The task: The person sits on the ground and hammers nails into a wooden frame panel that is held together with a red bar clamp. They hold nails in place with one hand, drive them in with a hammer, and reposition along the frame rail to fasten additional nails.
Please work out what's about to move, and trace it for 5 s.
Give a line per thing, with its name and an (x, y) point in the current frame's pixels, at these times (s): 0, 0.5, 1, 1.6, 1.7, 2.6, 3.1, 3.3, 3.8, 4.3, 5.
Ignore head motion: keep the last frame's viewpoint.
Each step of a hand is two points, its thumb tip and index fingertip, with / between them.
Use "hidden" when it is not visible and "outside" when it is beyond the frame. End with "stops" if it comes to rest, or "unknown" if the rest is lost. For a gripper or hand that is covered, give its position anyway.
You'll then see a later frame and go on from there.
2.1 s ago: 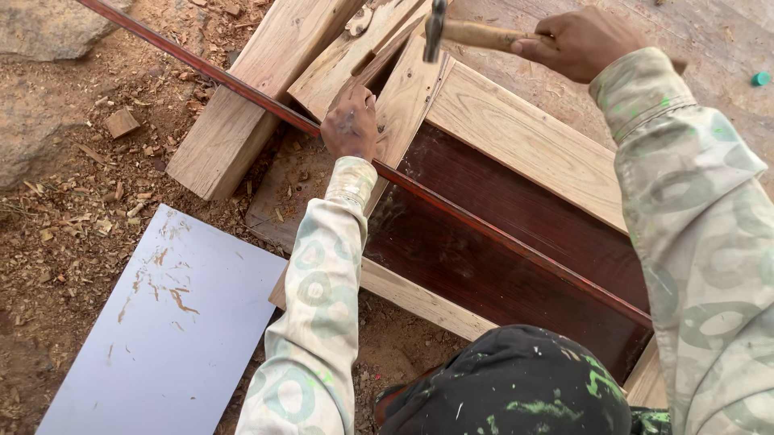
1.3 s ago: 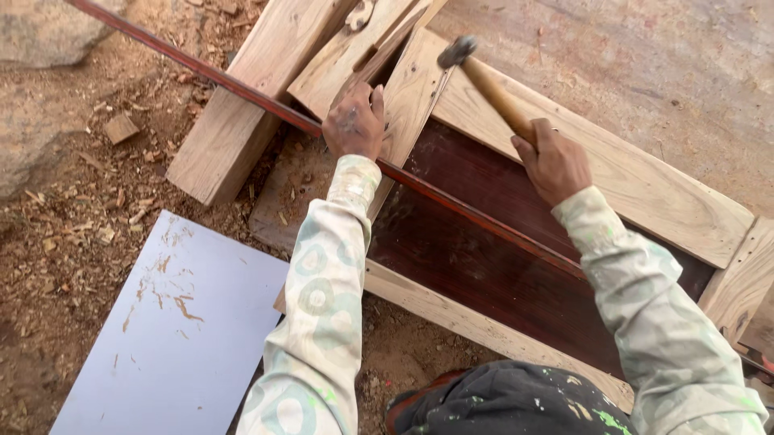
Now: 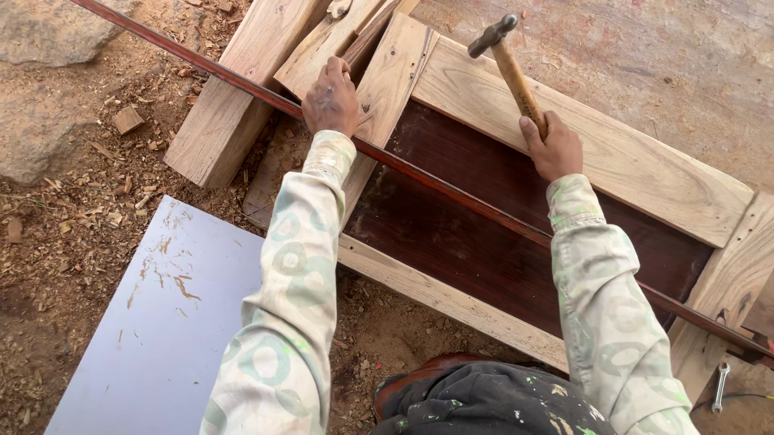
ball-peen hammer with wooden handle: (515, 80) (528, 87) (531, 85) (547, 98) (543, 97) (525, 100) (480, 91) (488, 79) (486, 77) (495, 78) (550, 56)
small bunch of nails: hidden hidden (401, 49) (405, 56) (405, 58) (417, 64) stops
left hand: (346, 73)/(342, 71) (401, 30)/(391, 70) (437, 44)/(427, 38) (439, 48)/(427, 43) (436, 48)/(431, 39) (442, 56)/(438, 54) (441, 57)/(434, 57) (442, 56)/(432, 59) (440, 58)/(431, 57) stops
right hand: (519, 116)/(537, 131) (534, 121)/(545, 135) (538, 118)/(545, 135) (561, 114)/(554, 145) (560, 114)/(552, 145) (529, 139)/(535, 147) (488, 130)/(506, 130) (499, 133)/(513, 135) (493, 130)/(508, 132) (502, 138)/(509, 149) (533, 137)/(527, 129)

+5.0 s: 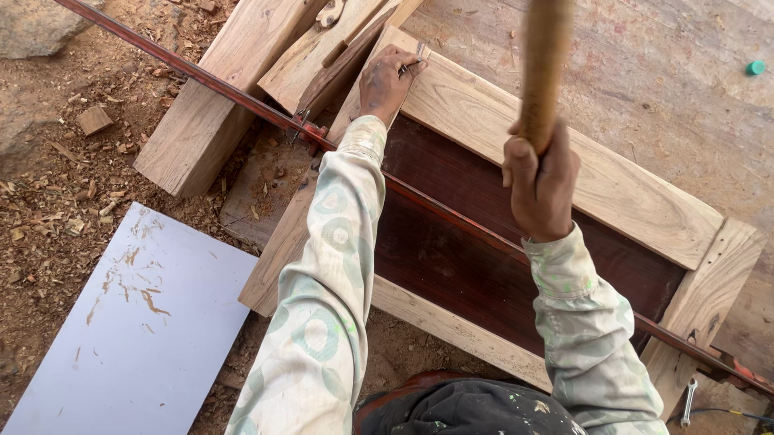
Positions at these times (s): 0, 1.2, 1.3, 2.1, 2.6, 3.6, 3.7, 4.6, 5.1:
ball-peen hammer with wooden handle: (543, 63) (682, 139) (604, 101) (532, 71) (497, 79) (474, 83) (660, 92) (444, 111) (449, 108)
small bunch of nails: (404, 70) (377, 46) stops
left hand: (426, 66)/(419, 63) (386, 44)/(385, 37) (386, 42)/(384, 37) (384, 44)/(381, 42) (385, 40)/(381, 41) (384, 38)/(381, 37) stops
right hand: (524, 145)/(518, 137) (553, 149)/(546, 132) (519, 139)/(517, 126) (526, 154)/(521, 154) (499, 151)/(504, 157) (484, 149)/(489, 157) (563, 167)/(561, 141) (467, 156)/(472, 161) (466, 159)/(479, 163)

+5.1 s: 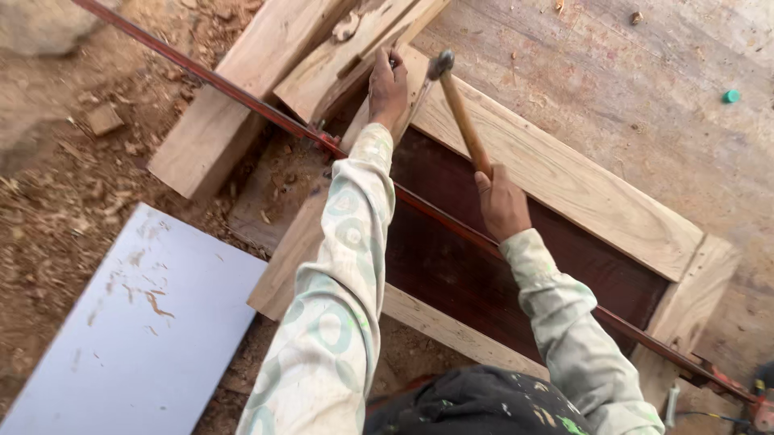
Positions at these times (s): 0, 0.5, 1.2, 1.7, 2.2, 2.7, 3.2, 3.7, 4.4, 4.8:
ball-peen hammer with wooden handle: (463, 122) (468, 133) (515, 97) (462, 119) (553, 207) (507, 154) (494, 116) (502, 106) (495, 116) (540, 128)
right hand: (478, 170)/(489, 174) (487, 169)/(490, 187) (521, 169)/(519, 171) (492, 173)/(501, 172) (535, 204)/(546, 186) (512, 154)/(526, 128) (500, 133)/(519, 117) (504, 124)/(530, 112) (493, 138)/(518, 124) (522, 154)/(534, 141)

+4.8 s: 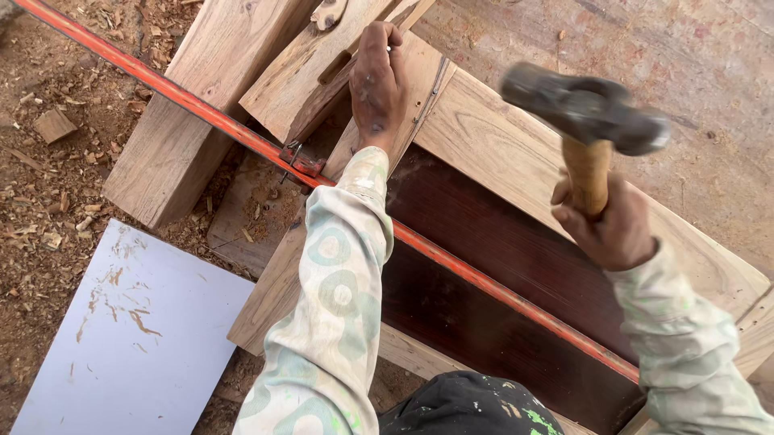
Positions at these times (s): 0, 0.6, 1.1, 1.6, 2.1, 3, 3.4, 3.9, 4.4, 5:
ball-peen hammer with wooden handle: (588, 172) (693, 189) (601, 169) (551, 123) (539, 105) (607, 151) (757, 184) (659, 157) (576, 119) (567, 142)
right hand: (556, 209)/(576, 185) (591, 236)/(597, 220) (558, 234)/(563, 218) (549, 193)/(557, 185) (571, 126)/(602, 118) (587, 112)/(608, 111) (657, 144)/(657, 121) (615, 127)/(624, 112) (606, 120)/(617, 114) (602, 191)/(591, 198)

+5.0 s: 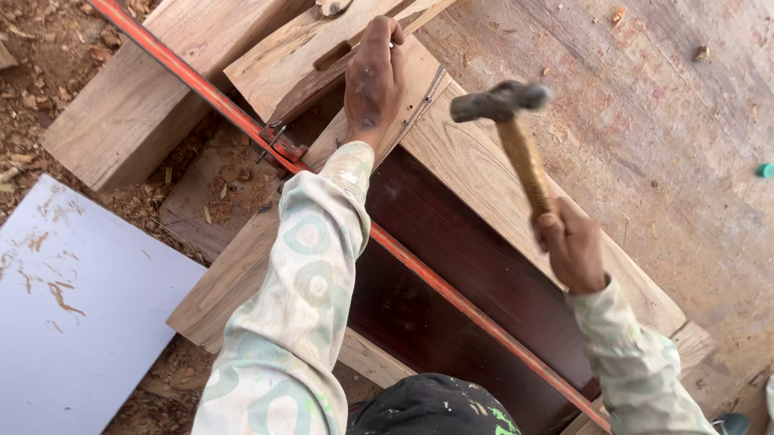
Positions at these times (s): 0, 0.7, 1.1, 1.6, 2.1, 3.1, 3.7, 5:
ball-peen hammer with wooden handle: (527, 167) (428, 198) (395, 186) (433, 201) (458, 220) (416, 199) (477, 196) (602, 246)
small bunch of nails: (392, 45) (378, 51) (364, 42) (373, 48) (373, 47) (371, 46) (372, 46) (377, 41)
left hand: (391, 39)/(393, 40) (383, 47)/(383, 48) (372, 36)/(375, 39) (374, 40)/(376, 44) (376, 42)/(378, 47) (373, 44)/(376, 49) (372, 45)/(375, 52) (376, 40)/(379, 47)
right hand: (552, 215)/(542, 221) (410, 231)/(391, 235) (386, 231)/(366, 235) (405, 239)/(387, 240) (421, 239)/(403, 239) (409, 232)/(391, 235) (456, 246)/(441, 245) (573, 213)/(574, 198)

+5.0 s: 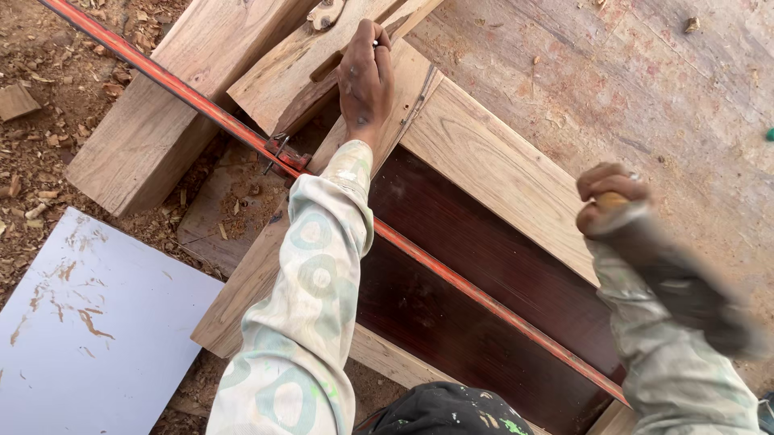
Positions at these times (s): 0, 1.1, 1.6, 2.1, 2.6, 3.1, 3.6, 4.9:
ball-peen hammer with wooden handle: (623, 220) (648, 219) (635, 233) (615, 228) (624, 217) (628, 222) (713, 245) (521, 127)
right hand: (589, 190)/(588, 175) (594, 171)/(596, 156) (581, 180)/(599, 164) (576, 175)/(593, 165) (584, 185)/(590, 176) (576, 188)/(586, 176) (607, 208)/(601, 194) (538, 208)/(550, 208)

